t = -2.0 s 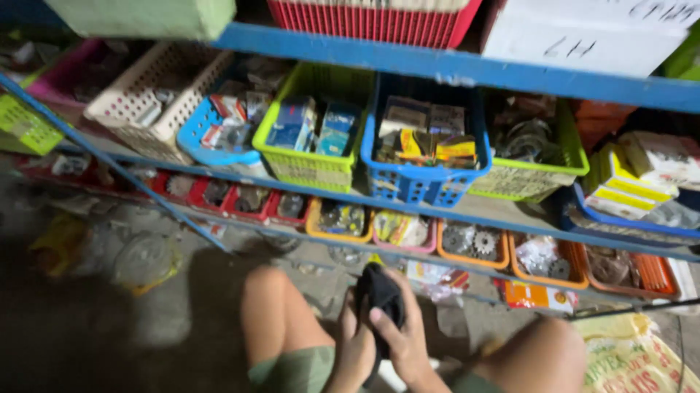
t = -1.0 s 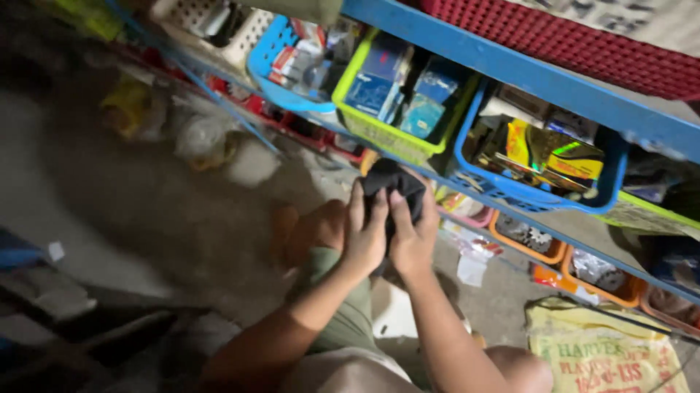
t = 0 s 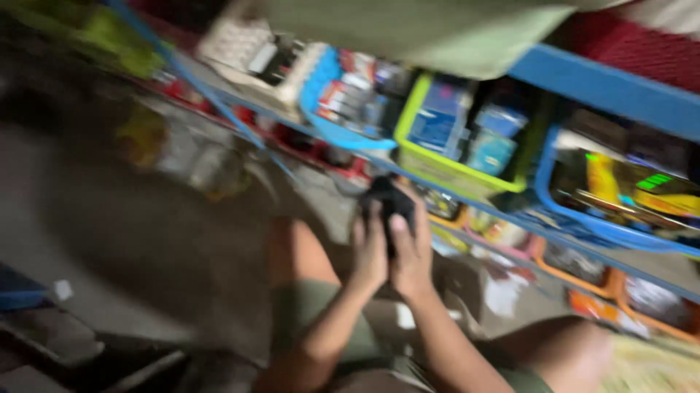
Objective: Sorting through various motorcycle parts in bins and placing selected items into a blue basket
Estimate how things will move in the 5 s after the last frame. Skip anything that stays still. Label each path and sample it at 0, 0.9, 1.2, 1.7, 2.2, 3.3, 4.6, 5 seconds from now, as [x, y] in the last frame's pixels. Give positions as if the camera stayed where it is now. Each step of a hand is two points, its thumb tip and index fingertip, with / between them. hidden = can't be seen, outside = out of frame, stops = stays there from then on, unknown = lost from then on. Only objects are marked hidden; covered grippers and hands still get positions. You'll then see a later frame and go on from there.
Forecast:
black cloth: [388, 210] [367, 231] [377, 222] [387, 236] [380, 239] [372, 239] [363, 256] [338, 257]
light blue plastic basket: [355, 98] [355, 98] [355, 98] [355, 98] [359, 103] [347, 107] [324, 150] [320, 154]
left hand: [377, 203]/[370, 198] [358, 239]/[343, 216] [353, 245]/[350, 229] [326, 154]/[336, 167] [335, 137]/[340, 138] [317, 147]/[327, 148] [295, 218]/[306, 224] [349, 275]/[335, 249]
right hand: [396, 216]/[396, 185] [389, 234]/[382, 213] [378, 229]/[407, 209] [412, 223]/[409, 214] [400, 224]/[401, 211] [392, 230]/[387, 220] [385, 241]/[380, 228] [361, 262]/[360, 242]

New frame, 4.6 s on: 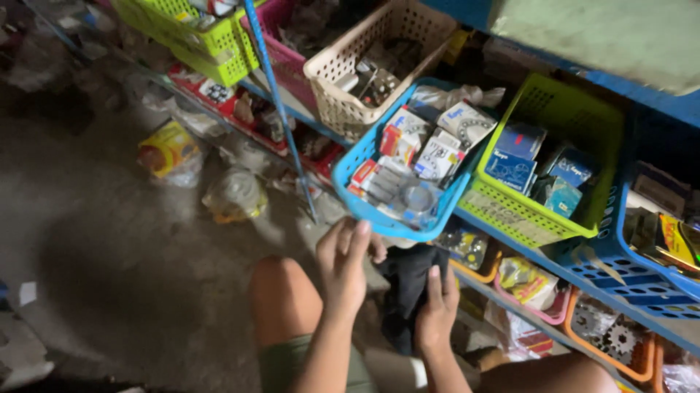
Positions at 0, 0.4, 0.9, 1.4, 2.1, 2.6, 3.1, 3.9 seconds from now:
black cloth: [407, 286] [384, 282] [381, 294] [359, 292] [342, 272] [353, 269] [349, 272] [357, 272]
light blue plastic basket: [413, 164] [407, 167] [407, 167] [407, 167] [407, 167] [411, 169] [399, 172] [409, 164]
bearings in clear plastic wrap: [417, 200] [417, 200] [417, 200] [406, 208] [421, 198] [419, 196] [423, 190] [440, 163]
left hand: [367, 228]/[375, 237] [395, 303]/[380, 273] [381, 297]/[378, 283] [345, 291]/[338, 275] [308, 235]/[333, 208] [363, 229]/[362, 200] [357, 231]/[358, 200] [358, 223]/[356, 187]
right hand: [436, 273]/[427, 260] [412, 291]/[410, 270] [399, 222]/[415, 167] [392, 227]/[416, 184] [415, 210]/[416, 173] [408, 229]/[420, 180] [414, 208]/[428, 165] [435, 173]/[461, 127]

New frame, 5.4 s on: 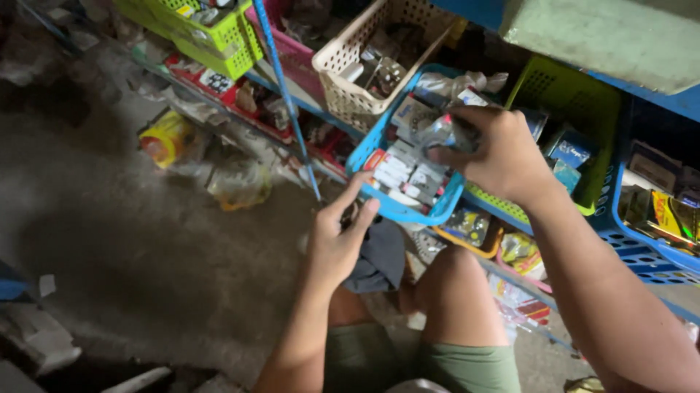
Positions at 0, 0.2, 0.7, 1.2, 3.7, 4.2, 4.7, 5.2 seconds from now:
bearings in clear plastic wrap: [446, 133] [443, 162] [431, 162] [449, 154] hidden hidden hidden hidden
right hand: [437, 163]/[452, 125] [428, 180]/[449, 133] [426, 201]/[452, 134] [429, 192]/[453, 124] outside unknown

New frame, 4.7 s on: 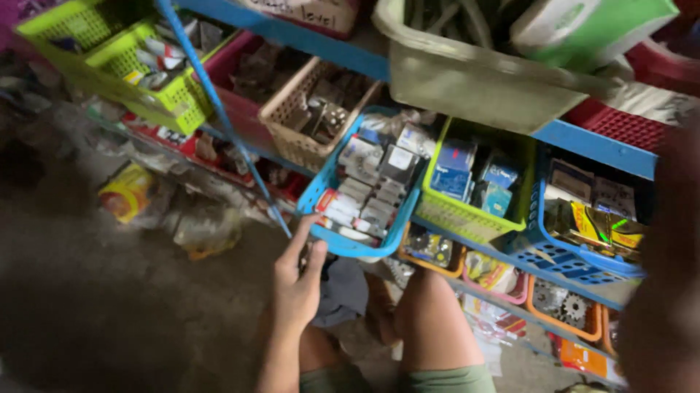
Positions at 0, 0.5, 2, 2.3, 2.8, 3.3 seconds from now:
black cloth: [340, 290] [337, 290] [300, 240] [303, 242] [300, 246] [297, 246]
left hand: [325, 249]/[324, 222] [326, 244]/[321, 218] [325, 224]/[355, 180] [325, 220]/[345, 187] [323, 213]/[337, 191] [333, 203]/[338, 190]
right hand: [681, 135]/[632, 88] [370, 242]/[368, 182] [371, 243]/[379, 176] [371, 245]/[376, 161] [370, 246]/[374, 158] [365, 242]/[369, 157]

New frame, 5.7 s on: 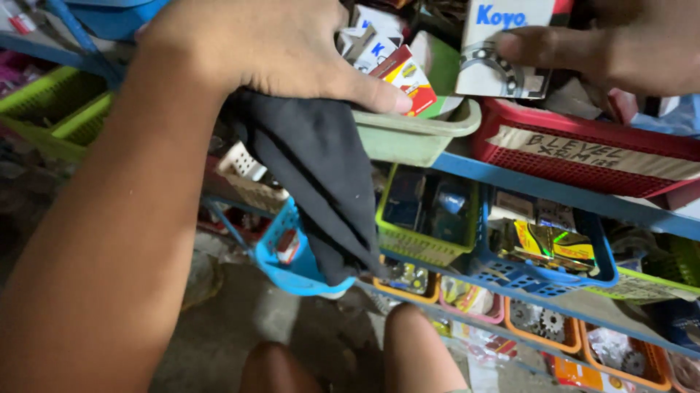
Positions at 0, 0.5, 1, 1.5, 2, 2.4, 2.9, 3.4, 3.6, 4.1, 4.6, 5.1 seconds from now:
black cloth: [317, 175] [293, 224] [258, 297] [277, 343] [265, 330] [259, 331] [241, 245] [284, 306] [290, 306] stops
light blue plastic basket: [297, 253] [297, 253] [297, 253] [297, 253] [297, 253] [297, 253] [328, 229] [326, 226] [328, 226] [327, 227] [330, 225] [332, 222]
bunch of small bearing boxes: [385, 68] [373, 86] [354, 115] [354, 115] [354, 115] [354, 115] [354, 115] [354, 115] [354, 115] [354, 115] hidden hidden
small red and white box: [288, 246] [288, 246] [288, 246] [288, 246] [292, 257] [344, 243] [348, 242] [348, 242] [348, 242] hidden hidden hidden
black box with white label: [340, 199] [340, 199] [340, 199] [340, 199] [340, 199] [340, 199] [340, 199] [351, 196] [354, 206] [356, 188] [359, 187] [353, 171]

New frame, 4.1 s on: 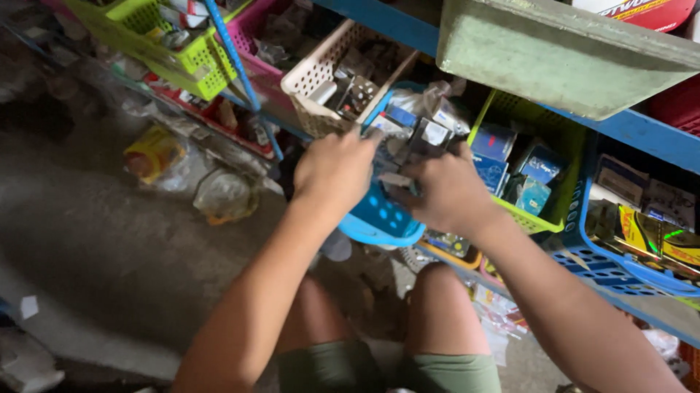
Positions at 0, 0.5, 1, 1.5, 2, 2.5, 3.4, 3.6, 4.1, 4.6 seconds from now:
black cloth: [335, 245] [335, 247] [334, 245] [330, 248] [337, 241] [335, 244] [321, 241] [319, 239] [322, 238] [315, 242]
black box with white label: [432, 138] [434, 138] [437, 117] [397, 150] [375, 148] hidden hidden hidden hidden hidden
left hand: [360, 156]/[374, 142] [360, 158]/[371, 141] [361, 154]/[362, 140] [349, 155]/[359, 150] [343, 144]/[348, 138] [338, 150]/[346, 140] [361, 205]/[353, 197] [358, 212]/[358, 199] [362, 215]/[362, 202] [367, 207]/[363, 209]
right hand: [402, 196]/[412, 194] [446, 141]/[454, 105] [465, 121]/[456, 98] [406, 170]/[403, 147] [373, 160]/[394, 137] [377, 162]/[402, 150] [414, 164]/[422, 160] [418, 177]/[426, 173] [405, 168]/[417, 172] [390, 200]/[386, 193]

